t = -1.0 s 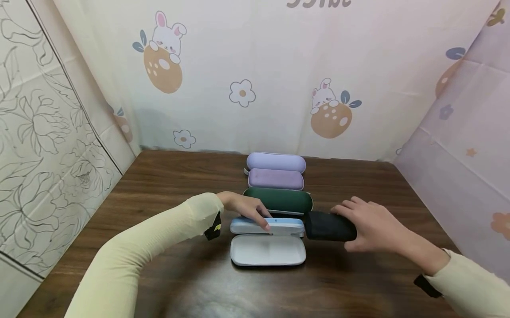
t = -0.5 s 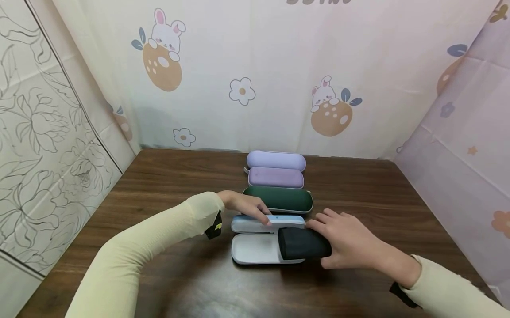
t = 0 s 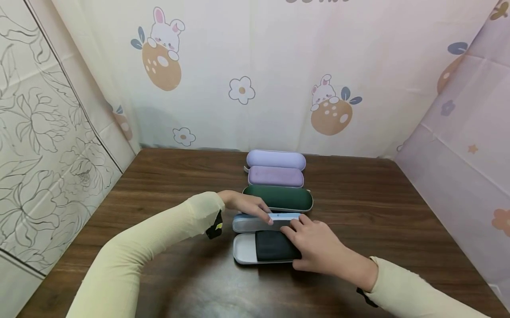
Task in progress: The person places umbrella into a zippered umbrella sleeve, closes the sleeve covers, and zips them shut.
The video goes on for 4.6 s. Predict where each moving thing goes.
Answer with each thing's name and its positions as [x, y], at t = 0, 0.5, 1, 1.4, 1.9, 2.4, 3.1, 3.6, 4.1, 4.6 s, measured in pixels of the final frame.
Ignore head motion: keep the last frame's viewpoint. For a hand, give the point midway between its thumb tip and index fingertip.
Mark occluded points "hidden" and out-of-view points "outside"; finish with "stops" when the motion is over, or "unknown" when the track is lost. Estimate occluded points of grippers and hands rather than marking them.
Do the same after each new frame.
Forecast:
light blue zippered umbrella case: [269, 239] [273, 240] [274, 240] [273, 239] [273, 240] [273, 243] [274, 247] stops
black folded umbrella: [288, 246] [275, 249] [275, 248] [273, 248] [274, 249] [274, 249] hidden hidden hidden hidden
left hand: [281, 222] [284, 223] [286, 224] [286, 223] [285, 224] [278, 233] [272, 250] [272, 251] [285, 230] [284, 232]
right hand: [297, 246] [282, 249] [278, 249] [277, 248] [299, 224] [306, 231] [306, 251] [303, 252] [301, 254] [293, 255]

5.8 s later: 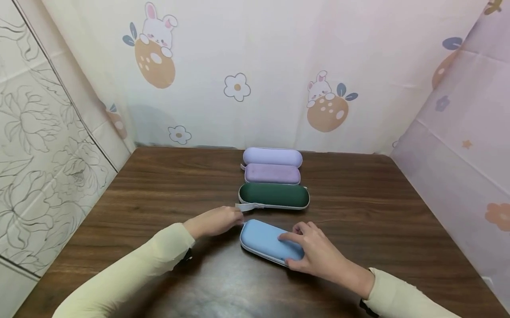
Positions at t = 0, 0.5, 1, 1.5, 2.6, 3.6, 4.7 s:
light blue zippered umbrella case: [275, 244] [273, 251] [275, 252] [275, 255] [280, 242] [277, 239] [277, 226]
left hand: [248, 226] [247, 233] [252, 226] [258, 225] [247, 237] [253, 255] [256, 224]
right hand: [290, 251] [280, 252] [284, 252] [285, 261] [292, 241] [288, 239] [307, 230]

